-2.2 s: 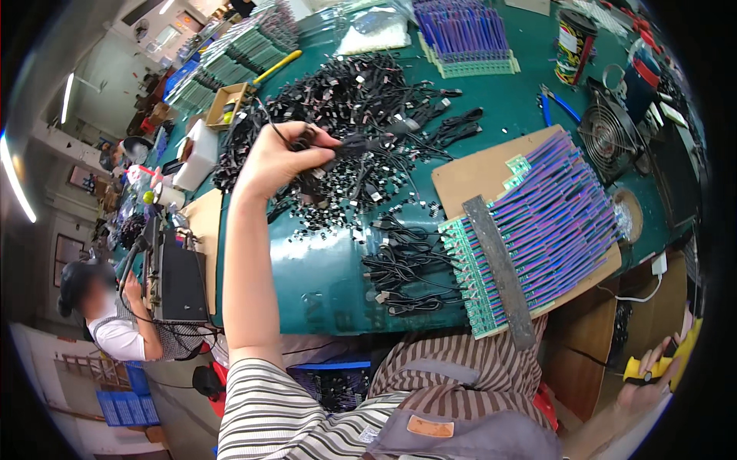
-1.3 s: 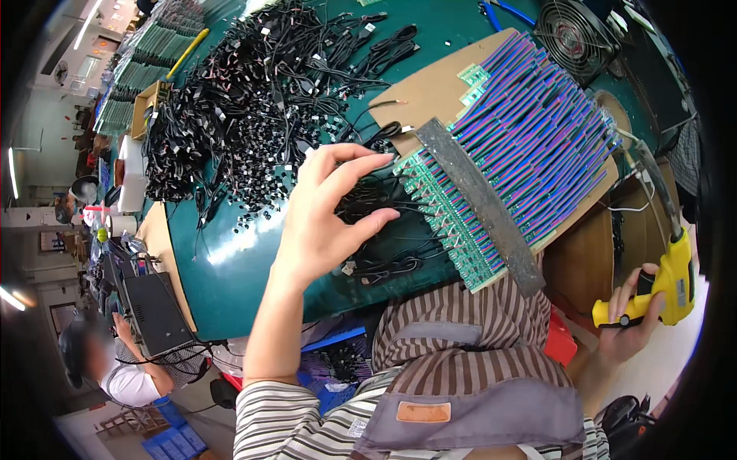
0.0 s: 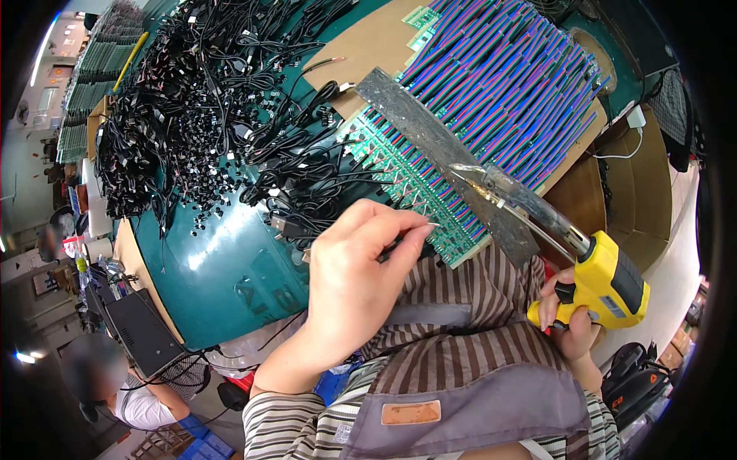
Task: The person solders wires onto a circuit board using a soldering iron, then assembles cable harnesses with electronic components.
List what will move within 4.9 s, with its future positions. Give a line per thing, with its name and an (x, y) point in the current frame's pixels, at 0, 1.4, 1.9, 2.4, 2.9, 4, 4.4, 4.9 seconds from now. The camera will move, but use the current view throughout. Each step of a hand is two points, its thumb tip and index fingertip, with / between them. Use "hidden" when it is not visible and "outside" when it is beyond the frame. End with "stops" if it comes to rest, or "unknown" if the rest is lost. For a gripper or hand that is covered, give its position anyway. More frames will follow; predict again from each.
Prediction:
yellow soldering gun: (597, 267) (554, 309) (557, 308) (557, 304) (572, 304) (557, 312) (590, 305) (600, 294)
bundled black USB cable: (391, 244) (400, 238) (417, 240) (417, 239) (416, 239) (388, 268) (387, 268) (382, 267)
right hand: (582, 316)/(553, 271) (530, 335)/(541, 306) (527, 338)/(534, 312) (530, 324)/(539, 307) (546, 340)/(542, 311) (542, 341)/(542, 316) (561, 340)/(549, 303) (581, 329)/(562, 280)

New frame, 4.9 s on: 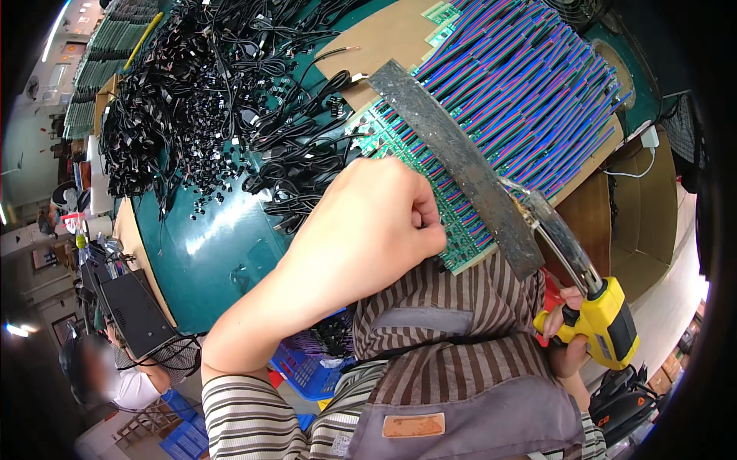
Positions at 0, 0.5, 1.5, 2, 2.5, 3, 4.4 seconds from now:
yellow soldering gun: (600, 313) (600, 309) (558, 330) (570, 334) (565, 336) (557, 339) (598, 313)
bundled black USB cable: hidden (297, 133) (402, 250) (406, 251) (342, 150) (343, 151) (365, 201)
left hand: (432, 236)/(419, 223) (331, 132)/(328, 124) (418, 239)/(425, 230) (419, 237)/(427, 231) (422, 247)/(437, 234) (423, 257)/(435, 238) (286, 116)/(277, 109)
right hand: (578, 347)/(564, 295) (577, 347)/(564, 295) (531, 345)/(537, 330) (541, 351)/(547, 329) (534, 356)/(538, 340) (531, 345)/(542, 334) (579, 351)/(567, 296)

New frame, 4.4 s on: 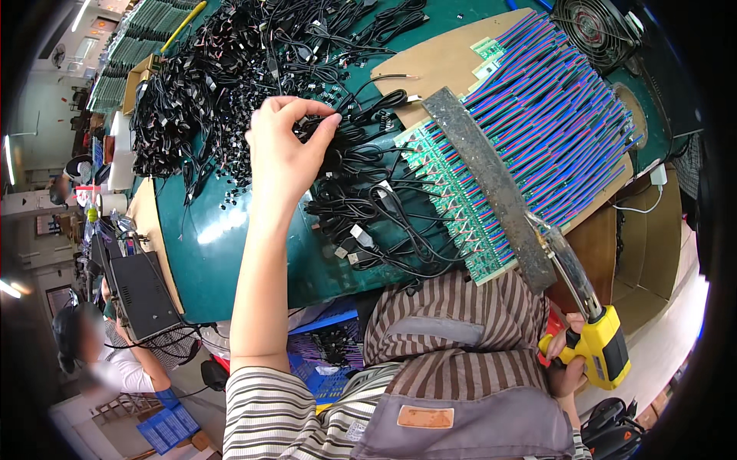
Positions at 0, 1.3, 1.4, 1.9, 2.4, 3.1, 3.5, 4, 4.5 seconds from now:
yellow soldering gun: (599, 333) (582, 253) (579, 264) (605, 332) (567, 359) (561, 279) (562, 271) (571, 364) (562, 354)
bundled black USB cable: (322, 122) hidden hidden hidden hidden (474, 353) (477, 355) (431, 282) (430, 276)
left hand: (333, 122)/(324, 115) (461, 327)/(492, 307) (464, 323)/(493, 304) (451, 279)/(472, 266) (456, 276)/(473, 259) (479, 331)/(481, 320) (474, 317)/(472, 309) (465, 267)/(457, 264) (465, 258)/(458, 259)
right hand: (580, 367)/(571, 318) (496, 320)/(521, 270) (499, 306)/(519, 280) (561, 352)/(566, 308) (534, 376)/(532, 363) (491, 336)/(504, 295) (492, 328)/(510, 285) (535, 378)/(540, 356) (545, 371)/(542, 351)

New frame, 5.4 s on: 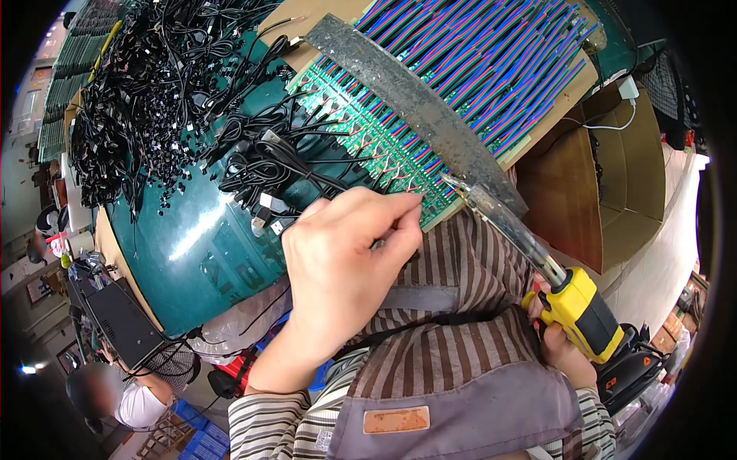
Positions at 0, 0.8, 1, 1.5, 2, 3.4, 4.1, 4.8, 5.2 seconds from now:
yellow soldering gun: (571, 297) (559, 302) (577, 309) (565, 302) (559, 303) (669, 198) (653, 211) (644, 226) (608, 276)
bundled black USB cable: (380, 242) hidden hidden hidden hidden hidden (358, 248) hidden hidden
bundled black USB cable: hidden hidden hidden (253, 76) (253, 76) (253, 76) (271, 126) (373, 152) (407, 196)
left hand: (401, 216)/(405, 201) (398, 228)/(412, 210) (398, 228)/(412, 211) (409, 212)/(408, 207) (406, 212)/(404, 209) (393, 207)/(393, 196) (258, 135)/(245, 98) (383, 159)/(381, 139) (403, 214)/(422, 203)
right hand: (540, 328)/(532, 303) (533, 337)/(537, 309) (538, 341)/(536, 313) (535, 335)/(533, 309) (530, 334)/(530, 311) (649, 214)/(641, 177) (638, 237)/(623, 197) (628, 254)/(610, 209) (585, 311)/(563, 261)

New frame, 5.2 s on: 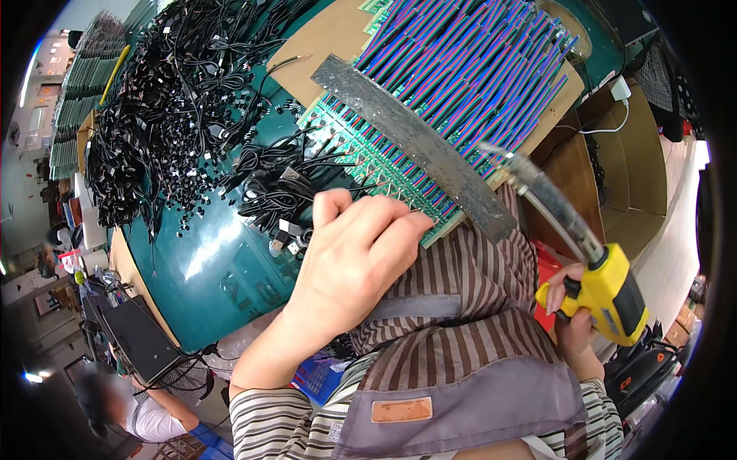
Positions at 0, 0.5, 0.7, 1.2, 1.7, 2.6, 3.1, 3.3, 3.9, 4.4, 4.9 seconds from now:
yellow soldering gun: (605, 279) (516, 212) (516, 217) (550, 213) (566, 310) (561, 323) (559, 323) (556, 322) (602, 313) (447, 142) (521, 127)
dark flat metal bar: (419, 140) (419, 140) (419, 140) (419, 140) (419, 140) (419, 140) (419, 140) (419, 140) (419, 140) (419, 140) (424, 89)
bundled black USB cable: (410, 219) (447, 266) (411, 278) (392, 278) hidden hidden hidden hidden hidden hidden hidden
left hand: (408, 234)/(424, 225) (423, 264)/(434, 258) (428, 273)/(434, 263) (415, 261)/(423, 247) (411, 248)/(428, 230) (410, 250)/(426, 230) (414, 254)/(430, 234) (415, 257)/(432, 236) (414, 257)/(432, 235) (382, 242)/(386, 205) (286, 154)/(283, 140)
right hand: (582, 314)/(561, 269) (450, 280)/(451, 242) (448, 277)/(447, 250) (480, 265)/(497, 224) (529, 331)/(527, 319) (523, 334)/(536, 319) (526, 340)/(538, 320) (526, 341)/(537, 322) (555, 324)/(554, 299) (465, 190)/(481, 131) (471, 176)/(513, 116)

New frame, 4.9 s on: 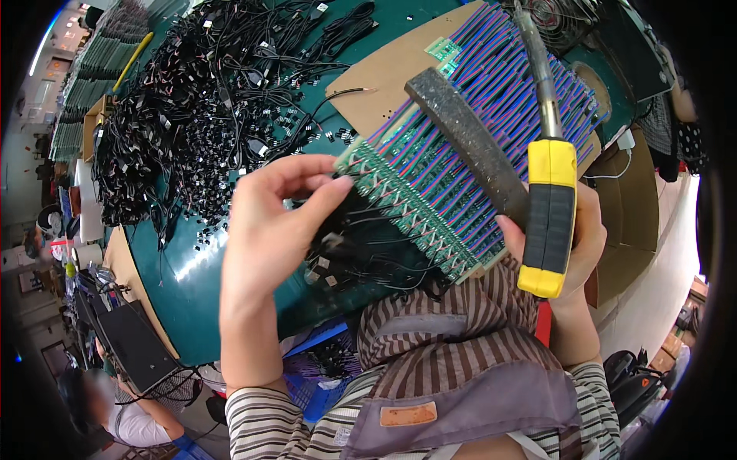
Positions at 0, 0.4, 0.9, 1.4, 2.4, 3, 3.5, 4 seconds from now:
yellow soldering gun: (550, 186) (505, 200) (521, 189) (505, 189) (526, 165) (509, 180) (603, 196) (564, 209)
dark flat metal bar: (477, 143) (447, 153) (455, 153) (449, 151) (464, 144) (446, 150) (513, 145) (497, 152)
green circuit board strip with ribbon wires: (412, 207) (294, 275) (339, 291) (185, 330) (177, 314) stops
green circuit board strip with ribbon wires: hidden (435, 196) (435, 196) (435, 196) (435, 196) (398, 223) (438, 185) (437, 188)
left hand: (344, 185)/(336, 169) (199, 309)/(203, 309) (265, 314)/(260, 304) (146, 361)/(145, 345) (152, 315)/(141, 319) (377, 223)/(343, 199) (443, 189)/(434, 187) (420, 197)/(399, 210)
right hand: (503, 222)/(547, 177) (489, 227)/(519, 188) (488, 222)/(526, 180) (488, 217)/(518, 177) (501, 202)/(532, 165) (482, 215)/(519, 173) (534, 222)/(586, 189) (521, 237)/(566, 198)

